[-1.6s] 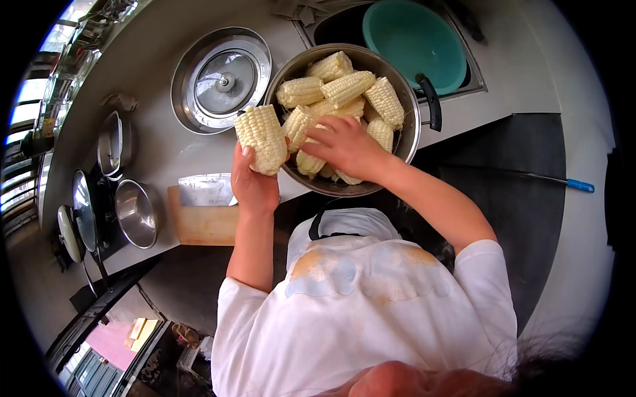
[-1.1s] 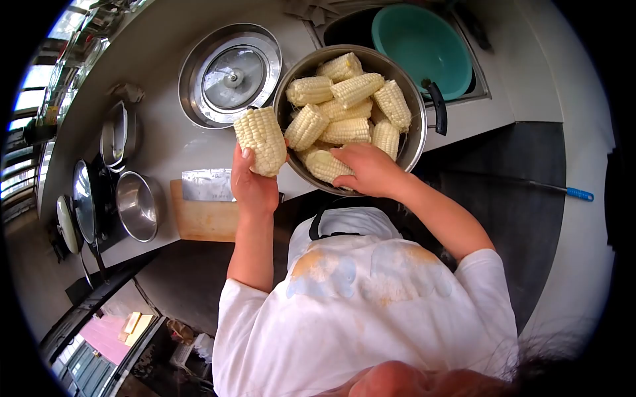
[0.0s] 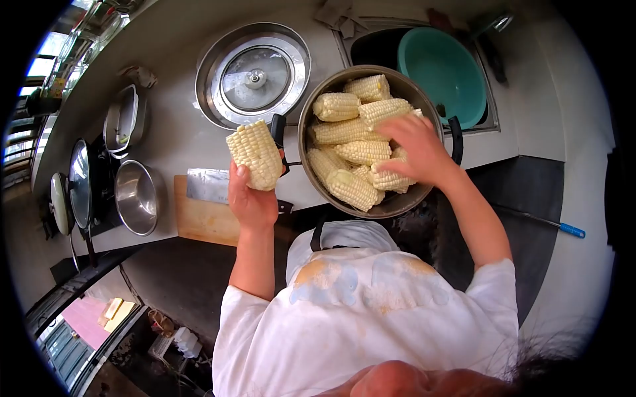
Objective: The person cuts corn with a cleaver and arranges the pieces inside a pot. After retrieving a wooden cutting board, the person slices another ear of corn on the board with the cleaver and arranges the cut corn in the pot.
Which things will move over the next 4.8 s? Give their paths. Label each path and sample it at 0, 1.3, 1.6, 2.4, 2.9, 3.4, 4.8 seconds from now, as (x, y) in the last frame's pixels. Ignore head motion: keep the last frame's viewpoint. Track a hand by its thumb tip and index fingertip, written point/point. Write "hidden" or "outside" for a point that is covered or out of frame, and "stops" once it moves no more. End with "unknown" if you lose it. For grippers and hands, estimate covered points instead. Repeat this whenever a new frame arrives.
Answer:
plump pale corn piece: (254, 155) (401, 175) (401, 175) (395, 176) (401, 146) (388, 170) (387, 173)
pale corn piece: (353, 190) (353, 190) (353, 190) (353, 190) (353, 190) (373, 200) (359, 189)
left hand: (241, 168)/(248, 140) (342, 120)/(340, 94) (339, 122)/(340, 99) (351, 169)/(347, 131) (365, 163)/(357, 131) (360, 209)/(376, 189) (367, 147)/(376, 122)
right hand: (382, 167)/(381, 128) (427, 158)/(432, 116) (422, 164)/(427, 121) (394, 188)/(390, 155) (399, 161)/(412, 126) (386, 185)/(398, 150) (386, 190)/(392, 157)

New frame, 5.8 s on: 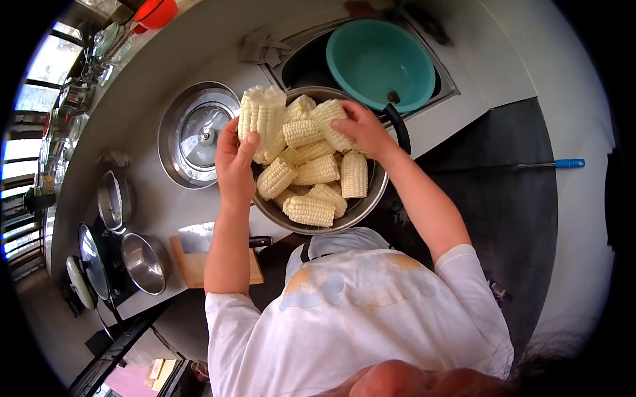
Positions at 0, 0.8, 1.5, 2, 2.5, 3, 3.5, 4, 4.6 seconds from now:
plump pale corn piece: (262, 121) (312, 188) (348, 148) (354, 154) (326, 173) (308, 163) (333, 155) (348, 159) (332, 188)
tapered pale corn piece: (303, 132) (303, 132) (303, 132) (311, 150) (299, 142) stops
pale corn piece: (309, 210) (309, 210) (309, 210) (309, 210) (309, 210) (320, 207) (308, 198) (310, 197) (316, 215)
left hand: (252, 132)/(246, 116) (331, 125)/(334, 102) (324, 131)/(332, 114) (311, 166)/(312, 134) (282, 145)/(272, 121) (315, 220)/(316, 196) (301, 213)/(300, 190) (300, 210)/(305, 190) (299, 222)/(313, 210)
right hand: (331, 123)/(328, 106) (318, 202)/(311, 167) (359, 165)/(349, 132) (357, 172)/(355, 133) (338, 185)/(318, 162) (312, 179)/(305, 144) (340, 171)/(328, 140) (361, 169)/(342, 154) (338, 206)/(335, 174)

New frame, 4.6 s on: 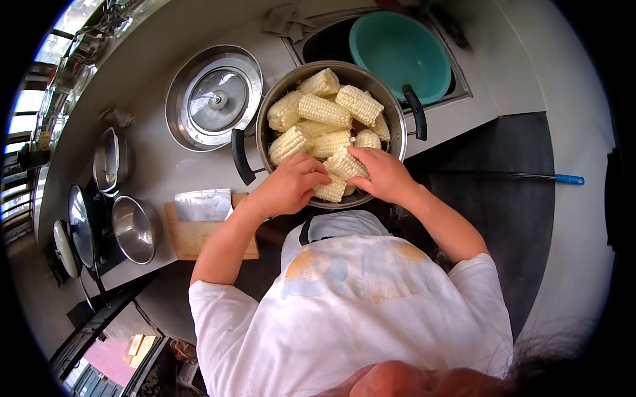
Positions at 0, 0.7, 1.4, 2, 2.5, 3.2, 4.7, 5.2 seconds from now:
plump pale corn piece: (346, 164) (367, 156) (387, 148) stops
pale corn piece: (329, 188) (347, 171) (360, 158) stops
left hand: (310, 193)/(327, 182) (363, 182)/(353, 148) (208, 232)/(196, 219) (206, 281)/(207, 273) (254, 339)/(254, 335) (259, 382)/(259, 379) outside/(292, 394) (294, 396)/(295, 393)
right hand: (353, 181)/(354, 148) (350, 138)/(348, 103) (359, 184)/(354, 143) (252, 254)/(241, 244) (235, 299)/(227, 296) (237, 371)/(232, 367) outside/(248, 396) outside

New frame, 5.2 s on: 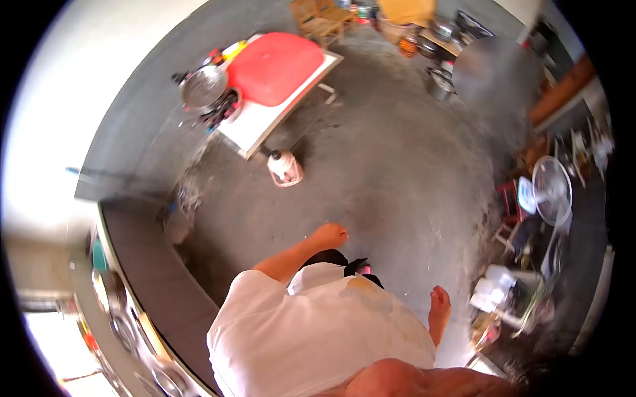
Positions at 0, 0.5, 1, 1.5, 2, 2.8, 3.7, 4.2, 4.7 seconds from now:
perforated steel steamer tray with black handles: (204, 87) (204, 87) (204, 87) (204, 87) (203, 81) (94, 228) (105, 272) (91, 258) (96, 205)
left hand: (347, 236)/(342, 237) (258, 239)/(261, 244) (192, 224)/(194, 227) (176, 228)/(179, 231) (166, 219)/(168, 221) (67, 266)/(71, 269) (102, 305)/(105, 309) (74, 289)/(73, 291) (74, 228)/(78, 224)
right hand: (434, 293)/(436, 287) (352, 197)/(351, 188) (229, 105)/(244, 104) (242, 99)/(247, 102) (223, 77)/(224, 77) (84, 192)/(87, 196) (82, 250)/(86, 251) (83, 222)/(86, 225) (110, 189)/(113, 189)

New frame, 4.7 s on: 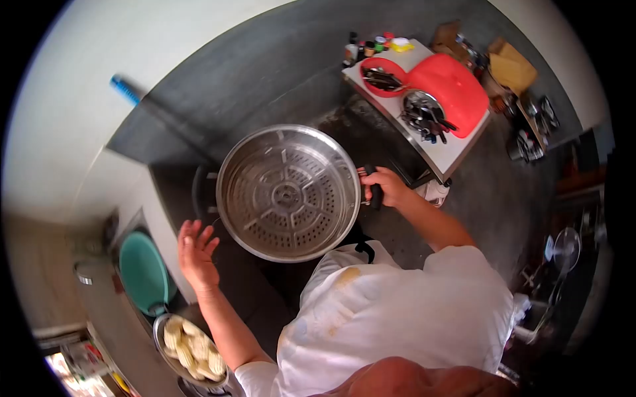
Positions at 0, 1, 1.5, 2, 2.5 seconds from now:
perforated steel steamer tray with black handles: (288, 194) (364, 79) (358, 81) (358, 81) hidden
left hand: (184, 237)/(187, 222) (259, 235)/(262, 236) (270, 251)/(272, 250) (256, 343)/(248, 340) (213, 371)/(201, 375)
right hand: (364, 178)/(355, 176) (389, 103)/(388, 104) (387, 94)/(382, 97) (254, 145)/(250, 139) (191, 336)/(189, 337)

